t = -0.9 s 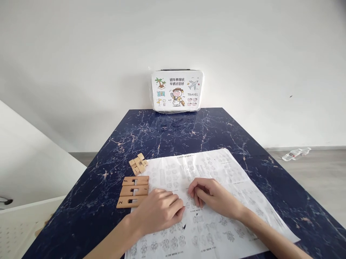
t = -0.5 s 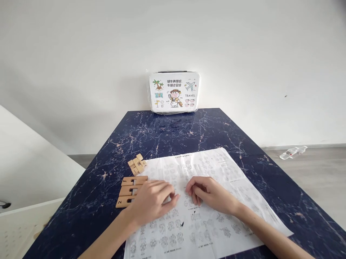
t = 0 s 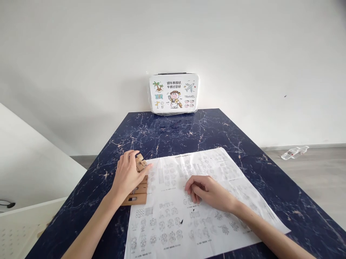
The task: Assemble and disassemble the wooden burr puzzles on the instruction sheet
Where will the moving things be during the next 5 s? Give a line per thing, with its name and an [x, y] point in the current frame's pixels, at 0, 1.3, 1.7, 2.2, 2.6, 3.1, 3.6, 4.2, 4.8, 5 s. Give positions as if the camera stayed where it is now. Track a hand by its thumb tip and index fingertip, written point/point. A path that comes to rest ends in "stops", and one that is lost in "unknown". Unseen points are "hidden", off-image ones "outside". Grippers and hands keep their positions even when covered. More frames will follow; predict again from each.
small notched wooden block marked 1: [134, 167] [134, 167] [134, 167] [176, 189] [178, 189] [180, 190] [181, 193] [182, 195] stops
small notched wooden block marked 2: [139, 165] [182, 186] [184, 188] [184, 188] [184, 188] [184, 188] hidden hidden hidden hidden
small notched wooden block marked 3: [142, 160] [188, 185] [190, 186] [190, 188] [200, 176] [192, 176] [187, 188] [184, 190] stops
left hand: [150, 164]/[141, 153] [197, 199]/[188, 176] [192, 209]/[184, 173] [184, 206]/[179, 179] [187, 204]/[180, 178] [190, 204]/[184, 180] [191, 206]/[184, 182] [191, 211]/[186, 183] stops
right hand: [194, 191]/[188, 196] [197, 175]/[196, 179] [197, 180]/[194, 182] [190, 202]/[183, 178] [191, 182]/[195, 180] [193, 180]/[186, 179] [189, 191]/[184, 187] [185, 194]/[191, 193] [186, 195]/[189, 191] [186, 195]/[189, 191]

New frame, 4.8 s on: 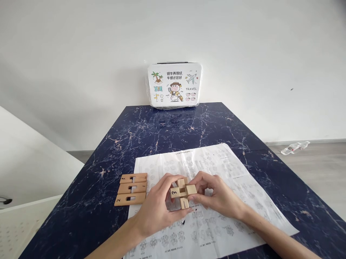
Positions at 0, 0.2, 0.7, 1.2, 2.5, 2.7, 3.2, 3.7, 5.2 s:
small notched wooden block marked 1: [183, 195] [183, 195] [185, 200] [178, 187] [173, 181] [173, 181] [178, 188] [178, 186] [174, 183]
small notched wooden block marked 2: hidden hidden hidden hidden [195, 175] [194, 172] [189, 187] [192, 186] [189, 181]
small notched wooden block marked 3: [183, 191] [183, 191] [185, 193] [178, 181] [173, 176] [172, 176] [177, 185] [177, 184] [173, 178]
left hand: [193, 210]/[187, 181] [194, 212]/[188, 182] [193, 220]/[190, 185] [190, 202]/[181, 176] [185, 192]/[176, 169] [185, 193]/[175, 169] [187, 200]/[178, 173] [189, 201]/[179, 172] [186, 193]/[175, 170]
right hand: [187, 196]/[191, 190] [187, 195]/[191, 190] [186, 196]/[193, 196] [190, 184]/[190, 182] [198, 177]/[188, 170] [198, 179]/[191, 181] [191, 180]/[196, 214] [194, 179]/[186, 187] [191, 184]/[187, 177]

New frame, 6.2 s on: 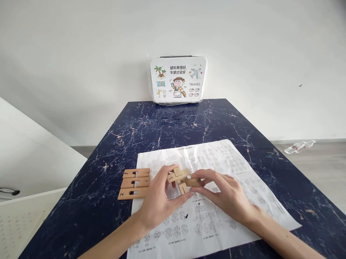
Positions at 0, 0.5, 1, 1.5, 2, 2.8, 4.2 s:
small notched wooden block marked 1: [181, 181] [183, 184] [187, 190] [187, 189] [187, 188] [223, 148] [223, 148]
small notched wooden block marked 2: [191, 182] [190, 181] [188, 190] [188, 189] [188, 188] [224, 147] [224, 147]
small notched wooden block marked 3: [178, 176] [180, 179] [181, 183] [184, 184] [185, 186] [223, 149] [223, 149]
flat slotted wooden slat marked 3: [136, 173] [136, 173] [136, 173] [136, 173] [136, 173] [136, 173] [190, 173]
flat slotted wooden slat marked 1: [135, 183] [135, 183] [135, 183] [135, 183] [135, 183] [135, 183] [188, 180]
flat slotted wooden slat marked 2: [132, 193] [132, 193] [132, 193] [132, 193] [132, 193] [132, 193] [189, 194]
left hand: [193, 193]/[181, 169] [194, 197]/[184, 172] [197, 203]/[189, 176] [199, 206]/[189, 174] [196, 205]/[188, 169] [189, 197]/[192, 190] [185, 177]/[186, 164]
right hand: [196, 188]/[193, 178] [196, 186]/[188, 178] [194, 191]/[184, 187] [195, 183]/[193, 183] [193, 177]/[203, 196] [207, 157]/[206, 168] [197, 171]/[199, 180]

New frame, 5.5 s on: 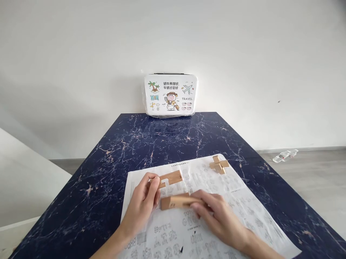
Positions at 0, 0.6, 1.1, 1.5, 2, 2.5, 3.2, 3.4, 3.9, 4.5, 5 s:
flat slotted wooden slat marked 3: [168, 180] [176, 184] [175, 184] [173, 184] [173, 187] [183, 196] [183, 206] [183, 208] [182, 214] [181, 216] [171, 194]
flat slotted wooden slat marked 2: [181, 201] [186, 179] [190, 177] [185, 176] [179, 183] [183, 188] [181, 197] [181, 198] [180, 203] [180, 204] [170, 186]
left hand: [160, 177]/[160, 190] [172, 187]/[171, 197] [170, 187]/[168, 197] [170, 188]/[167, 198] [175, 195]/[172, 202] [174, 201]/[170, 211] [174, 201]/[176, 200] [190, 243]/[179, 185] [190, 257]/[183, 190] [188, 257]/[185, 191] [181, 224]/[173, 177]
right hand: [193, 202]/[192, 210] [197, 191]/[188, 179] [197, 195]/[190, 173] [196, 196]/[190, 174] [191, 199]/[180, 180] [193, 196]/[187, 190] [192, 202]/[185, 198] [192, 204]/[184, 200] [191, 211]/[182, 202] [190, 212]/[181, 203] [192, 202]/[187, 185]

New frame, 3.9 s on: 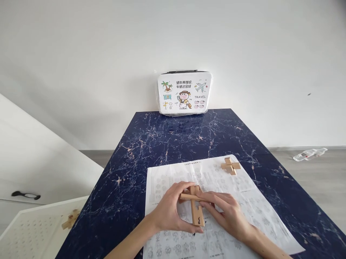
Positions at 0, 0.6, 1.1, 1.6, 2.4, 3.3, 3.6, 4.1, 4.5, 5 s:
flat slotted wooden slat marked 3: [197, 206] [196, 207] [188, 190] [183, 181] [187, 187] [192, 198] [190, 196] [196, 204] [197, 206] [197, 220]
flat slotted wooden slat marked 1: [190, 196] [190, 196] [190, 196] [197, 194] [215, 184] [209, 194] [205, 193] [199, 196] [196, 198] [199, 209]
flat slotted wooden slat marked 2: [195, 197] [195, 198] [186, 183] [180, 176] [186, 181] [192, 190] [191, 188] [199, 197] [199, 200] [202, 214]
left hand: [203, 237]/[197, 186] [202, 236]/[199, 187] [196, 213]/[188, 175] [189, 197]/[179, 168] [193, 209]/[185, 171] [194, 225]/[196, 180] [191, 220]/[194, 178] [196, 235]/[201, 185] [197, 241]/[201, 185] outside/[209, 200]
right hand: [204, 203]/[196, 196] [203, 204]/[196, 197] [205, 196]/[200, 182] [200, 196]/[196, 190] [216, 178]/[216, 192] [213, 197]/[197, 183] [212, 200]/[197, 186] [205, 205]/[200, 186] [203, 207]/[198, 187] [201, 226]/[191, 192]

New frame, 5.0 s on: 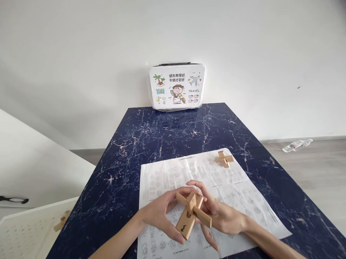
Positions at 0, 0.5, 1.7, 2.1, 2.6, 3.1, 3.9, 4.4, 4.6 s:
flat slotted wooden slat marked 3: [189, 217] [190, 218] [211, 158] [211, 157] [213, 153] stops
flat slotted wooden slat marked 1: [191, 205] [192, 209] [212, 157] [212, 155] [214, 151] stops
flat slotted wooden slat marked 2: [194, 210] [194, 215] [211, 158] [211, 157] [213, 152] stops
left hand: outside/[202, 195] outside/[203, 199] [166, 173]/[175, 169] [167, 175]/[176, 172] [170, 179]/[179, 176] [172, 180]/[179, 178] [171, 176]/[177, 176] stops
right hand: [194, 222]/[184, 188] [194, 231]/[184, 195] [211, 170]/[212, 152] [213, 172]/[215, 153] [216, 170]/[218, 154] [209, 179]/[208, 187] [198, 197]/[194, 202] stops

